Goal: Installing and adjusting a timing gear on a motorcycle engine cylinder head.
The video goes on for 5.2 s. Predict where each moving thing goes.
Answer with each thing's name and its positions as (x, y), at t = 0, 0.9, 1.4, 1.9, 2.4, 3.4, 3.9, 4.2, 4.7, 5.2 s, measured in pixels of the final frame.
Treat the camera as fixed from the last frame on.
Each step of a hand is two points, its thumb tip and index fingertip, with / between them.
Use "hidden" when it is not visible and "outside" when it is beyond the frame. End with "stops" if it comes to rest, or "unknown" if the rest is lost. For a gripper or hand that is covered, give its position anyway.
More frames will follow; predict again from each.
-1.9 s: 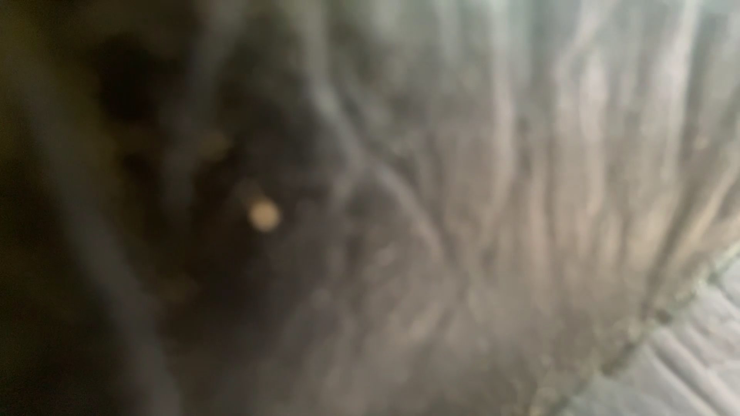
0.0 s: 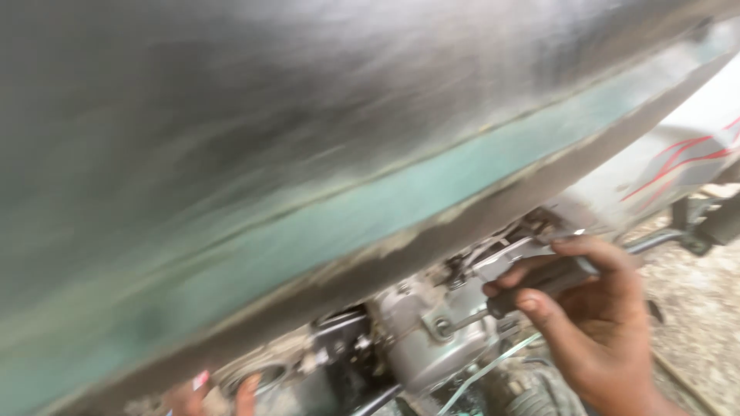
black-handled screwdriver: (515, 300) (344, 404) (346, 395) (351, 398) (348, 402) (354, 399) (354, 398) (355, 399) (353, 402) (350, 405)
round toothed timing gear: (257, 382) (286, 372) (289, 373) (289, 378) stops
left hand: (256, 399)/(211, 384) (280, 373)/(230, 338) (285, 372)/(231, 340) (295, 378)/(231, 343) (294, 374)/(233, 339) (288, 376)/(235, 338) (297, 380)/(237, 340) (290, 379)/(238, 342) (293, 367)/(245, 334) (309, 367)/(241, 321)
right hand: (522, 300)/(553, 249) outside/(369, 382) outside/(357, 396) outside/(358, 404) outside/(354, 406) outside/(359, 397) outside/(359, 394) outside/(360, 394) outside/(357, 395) outside/(353, 398)

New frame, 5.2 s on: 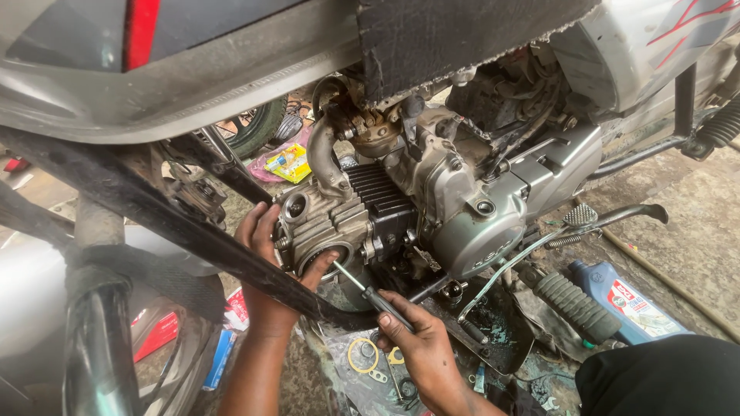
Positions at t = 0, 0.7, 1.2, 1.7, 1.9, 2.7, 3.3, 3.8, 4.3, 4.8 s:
black-handled screwdriver: (375, 299) (365, 303) (357, 306) (357, 313) (363, 310) (328, 298) (330, 300) (326, 307) (323, 310) (339, 309)
left hand: (337, 253)/(274, 209) (320, 254)/(275, 218) (322, 267)/(272, 224) (310, 256)/(284, 224) (310, 257)/(286, 224) (312, 259)/(286, 226) (309, 262)/(281, 225) (302, 261)/(276, 227) stops
right hand: (380, 319)/(377, 295) (368, 325)/(366, 298) (367, 326)/(357, 303) (369, 323)/(353, 315) (381, 315)/(357, 312) (323, 305)/(321, 306) (320, 307)/(337, 279) (314, 329)/(342, 286) (305, 331)/(340, 288) (329, 333)/(338, 276)

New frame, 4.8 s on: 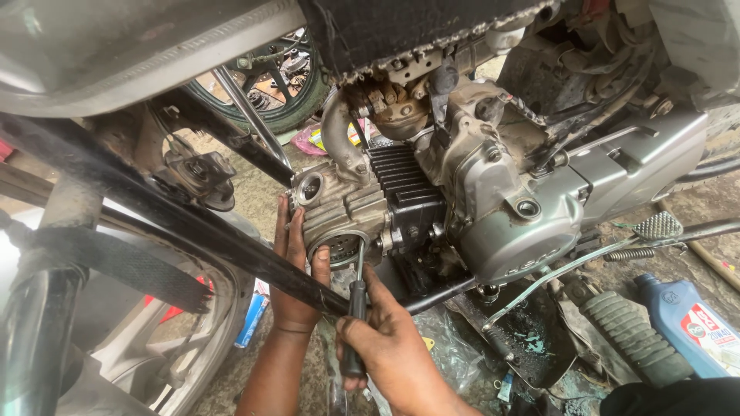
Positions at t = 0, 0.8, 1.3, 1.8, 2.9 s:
black-handled screwdriver: (357, 299) (363, 295) (398, 305) (345, 301) (356, 293)
right hand: (343, 325)/(361, 264) (360, 315)/(370, 270) (393, 311)/(382, 298) (344, 282)/(337, 287) (360, 272)/(349, 270)

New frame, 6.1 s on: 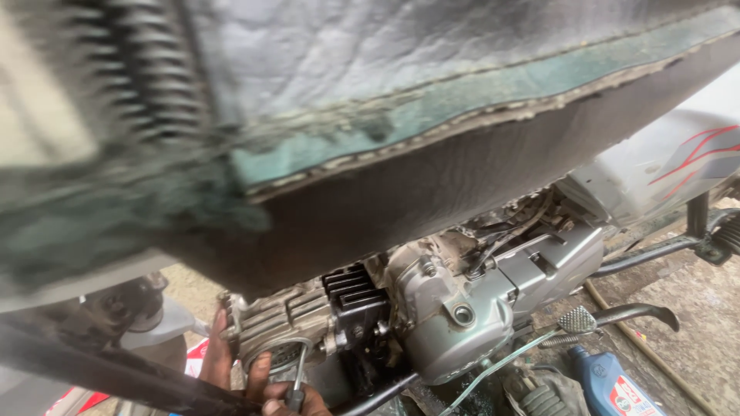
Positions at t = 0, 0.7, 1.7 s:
black-handled screwdriver: (296, 393) outside outside
left hand: (265, 407)/(235, 372) (238, 359)/(227, 328) (268, 365)/(221, 328)
right hand: (272, 402)/(278, 394) (283, 405)/(263, 400) (293, 407)/(275, 404)

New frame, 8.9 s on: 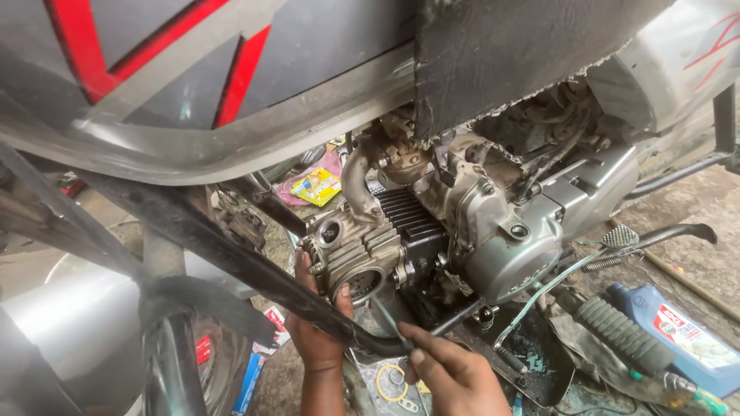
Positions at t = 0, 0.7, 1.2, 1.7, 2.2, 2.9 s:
black-handled screwdriver: (405, 340) (410, 324) (404, 328) (392, 334) (392, 310) (389, 324)
left hand: (342, 283)/(302, 255) (346, 285)/(304, 253) (355, 290)/(312, 258) (354, 289)/(314, 265) (351, 286)/(310, 267) (348, 280)/(306, 259)
right hand: (415, 347)/(404, 321) (420, 334)/(408, 312) (413, 352)/(399, 313) (398, 345)/(385, 315) (398, 317)/(385, 298) (395, 308)/(382, 302)

